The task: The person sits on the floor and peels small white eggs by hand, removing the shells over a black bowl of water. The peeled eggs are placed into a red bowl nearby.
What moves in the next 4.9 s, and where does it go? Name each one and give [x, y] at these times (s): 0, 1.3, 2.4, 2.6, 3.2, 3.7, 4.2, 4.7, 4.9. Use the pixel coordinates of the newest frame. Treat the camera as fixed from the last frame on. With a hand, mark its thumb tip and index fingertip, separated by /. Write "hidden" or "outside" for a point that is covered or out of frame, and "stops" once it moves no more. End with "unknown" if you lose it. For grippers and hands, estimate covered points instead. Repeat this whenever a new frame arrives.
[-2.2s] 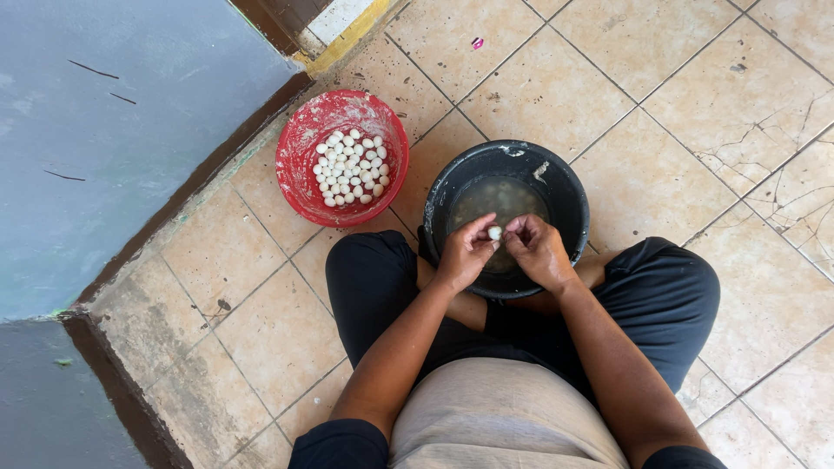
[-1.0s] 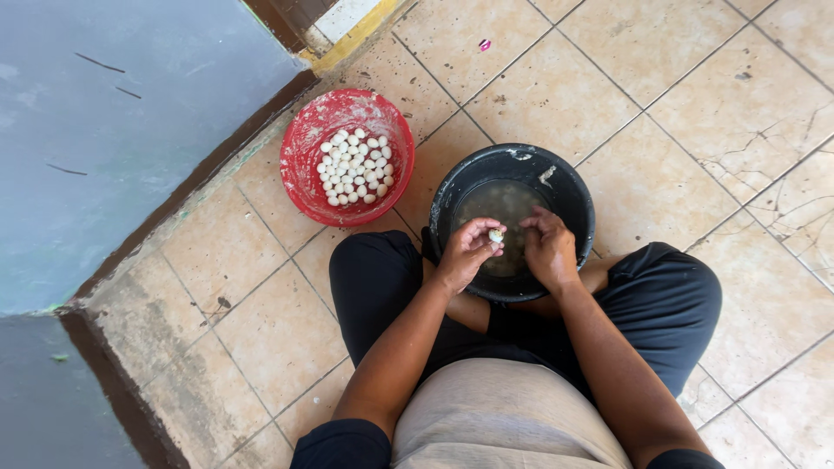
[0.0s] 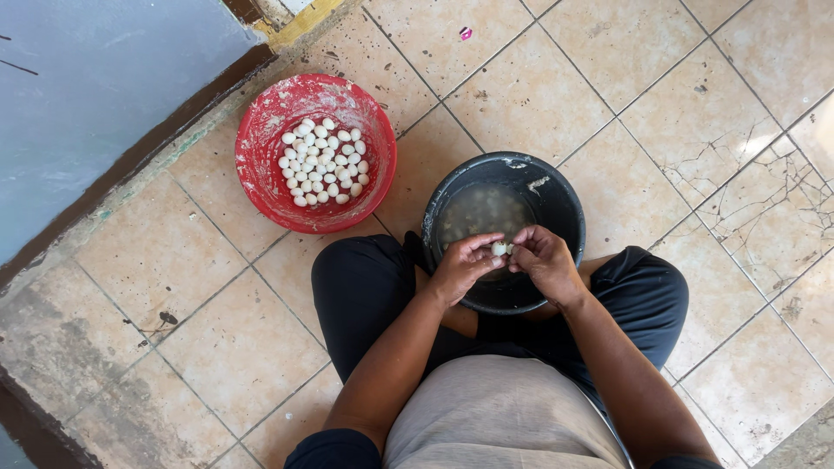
left hand: [499, 260]/[504, 237] [503, 250]/[505, 238] [507, 256]/[510, 234] [510, 261]/[512, 237] [512, 261]/[516, 236] [493, 238]/[507, 235] [494, 242]/[503, 236] stops
right hand: [513, 248]/[513, 243] [516, 242]/[516, 237] [539, 243]/[540, 238] [522, 249]/[522, 239] [518, 249]/[520, 246] [548, 240]/[544, 233] [503, 253]/[507, 242] [510, 254]/[514, 250] [509, 257]/[514, 252]

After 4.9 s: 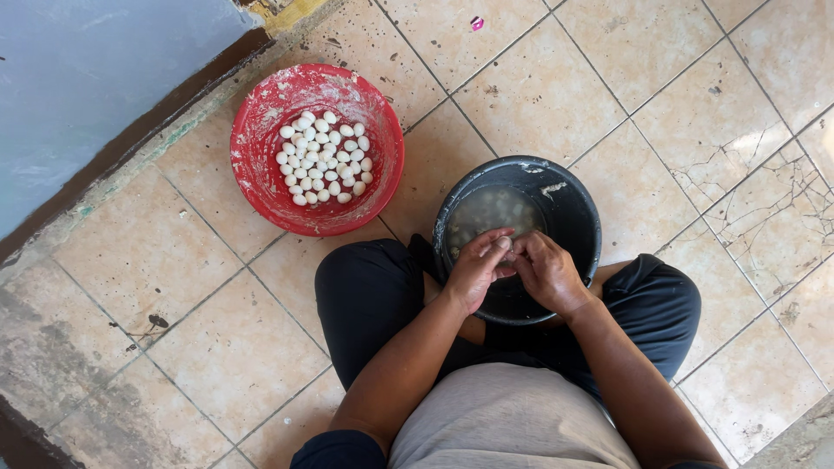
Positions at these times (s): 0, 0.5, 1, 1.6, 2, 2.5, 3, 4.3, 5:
small white quail egg: [506, 244] [361, 184] hidden hidden hidden hidden hidden hidden hidden
left hand: [505, 242]/[513, 232] [355, 180]/[353, 171] [355, 158]/[326, 139] [507, 255]/[509, 238] [472, 233]/[472, 219] [499, 258]/[501, 239] [509, 258]/[509, 244] [500, 257]/[506, 248] [502, 258]/[506, 251]
right hand: [514, 257]/[519, 253] [519, 265]/[520, 264] [492, 234]/[494, 227] [511, 248]/[502, 241] [473, 278]/[464, 272] [503, 254]/[498, 246] [511, 253]/[517, 245] [522, 258]/[523, 248] [522, 265]/[525, 257]

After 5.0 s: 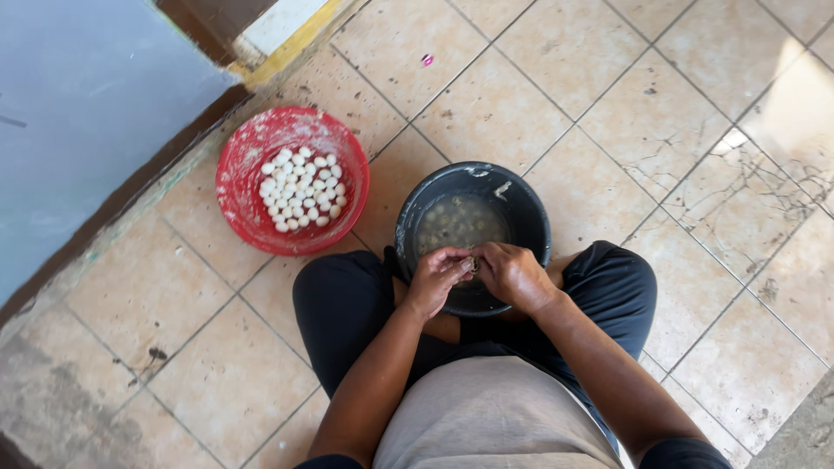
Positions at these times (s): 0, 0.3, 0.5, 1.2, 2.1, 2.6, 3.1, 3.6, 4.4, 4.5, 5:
small quail egg: [472, 266] [474, 264] [473, 261] [470, 260] [474, 260] [480, 241] [490, 241] [486, 246] [445, 237] [447, 238] [463, 252]
left hand: [467, 262]/[471, 255] [467, 260]/[472, 253] [463, 258]/[471, 250] [465, 256]/[471, 250] [466, 256]/[477, 250] [468, 245]/[475, 231] [488, 254]/[487, 238] [473, 250]/[482, 235] [445, 245]/[444, 232] [448, 247]/[444, 233] [466, 257]/[461, 244]
right hand: [478, 262]/[478, 254] [486, 259]/[484, 252] [486, 260]/[482, 251] [479, 260]/[477, 248] [482, 260]/[485, 253] [507, 246]/[507, 239] [500, 240]/[501, 230] [499, 243]/[498, 238] [492, 247]/[490, 240] [491, 243]/[488, 237] [473, 256]/[468, 243]

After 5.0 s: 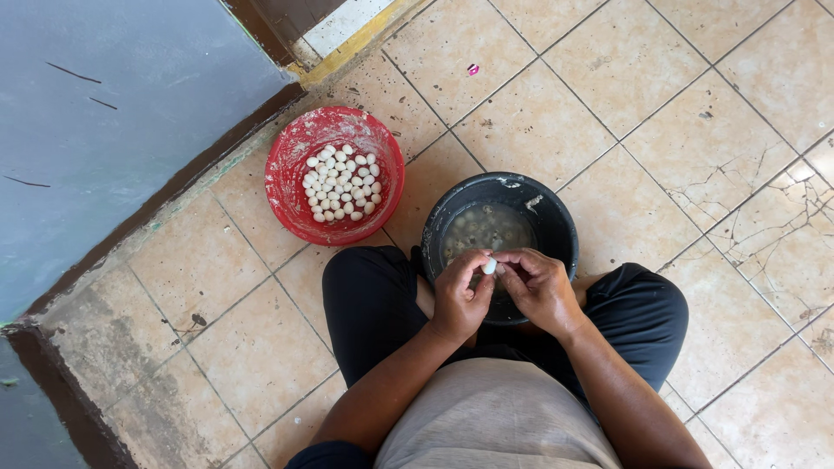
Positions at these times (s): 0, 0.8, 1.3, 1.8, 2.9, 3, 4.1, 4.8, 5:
left hand: [492, 272]/[487, 258] [498, 269]/[500, 243] [468, 257]/[478, 239] [350, 202]/[341, 191] [492, 256]/[489, 240] [492, 257]/[490, 241] [493, 249]/[492, 234] [523, 267]/[526, 245] [530, 271]/[534, 246]
right hand: [499, 271]/[495, 258] [519, 262]/[521, 253] [544, 249]/[540, 245] [522, 261]/[525, 257] [486, 305]/[482, 300] [487, 294]/[484, 284] [485, 290]/[475, 284] [538, 259]/[531, 253] [545, 257]/[536, 251]

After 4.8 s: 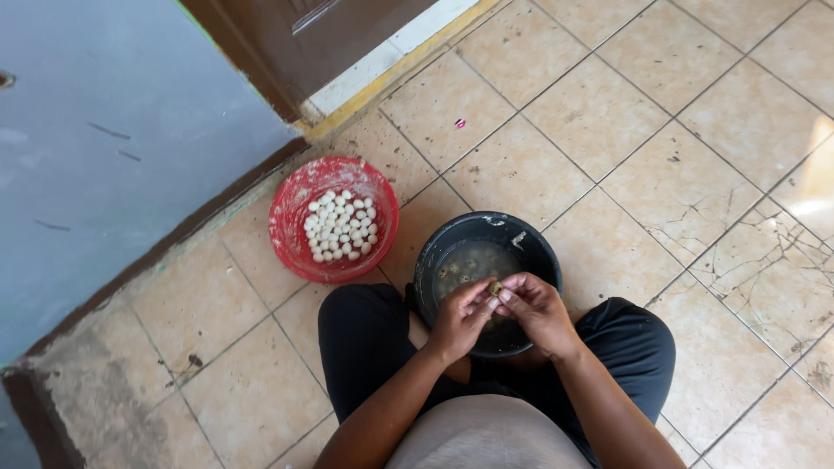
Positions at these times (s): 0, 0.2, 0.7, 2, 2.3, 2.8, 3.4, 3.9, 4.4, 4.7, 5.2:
small speckled quail egg: [495, 288] [500, 290] [487, 294] [477, 294] [475, 295] [477, 289] [481, 292] [475, 289] [470, 294] [475, 290] [482, 291]
left hand: [493, 303]/[495, 282] [498, 304]/[499, 281] [492, 303]/[490, 283] [478, 306]/[481, 288] [467, 302]/[474, 285] [479, 304]/[473, 287] [478, 303]/[480, 294] [470, 297]/[472, 284] [475, 305]/[469, 293] [471, 299]/[471, 283] [481, 300]/[481, 285]
right hand: [506, 295]/[500, 289] [512, 292]/[504, 286] [495, 297]/[497, 284] [486, 298]/[489, 287] [500, 279]/[501, 277] [500, 287]/[493, 278] [488, 293]/[489, 287] [502, 278]/[497, 270] [479, 292]/[476, 283] [492, 281]/[486, 277] [490, 285]/[487, 278]

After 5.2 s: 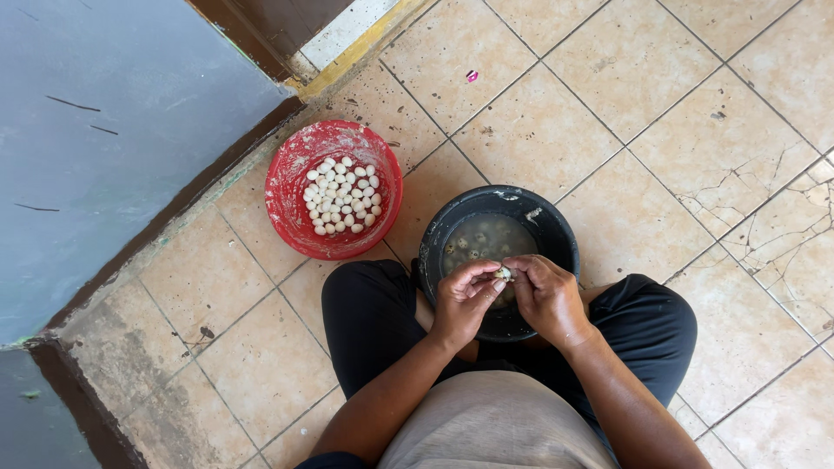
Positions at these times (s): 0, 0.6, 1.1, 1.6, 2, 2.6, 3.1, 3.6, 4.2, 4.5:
small speckled quail egg: [503, 274] [501, 276] [494, 278] [488, 273] [495, 283] [489, 288] [482, 278] stops
left hand: [501, 283]/[501, 267] [500, 285]/[501, 269] [484, 285]/[487, 269] [486, 286]/[484, 272] [491, 296]/[490, 285] [486, 290]/[492, 274] [483, 286]/[477, 270] [492, 292]/[486, 277] [491, 287]/[495, 267] [480, 284]/[482, 267]
right hand: [512, 269]/[509, 261] [508, 273]/[508, 264] [514, 267]/[507, 264] [500, 272]/[493, 266] [506, 278]/[501, 271] [515, 268]/[510, 266] [492, 284]/[491, 274] [495, 285]/[497, 276] [506, 284]/[504, 276] [523, 269]/[518, 261]

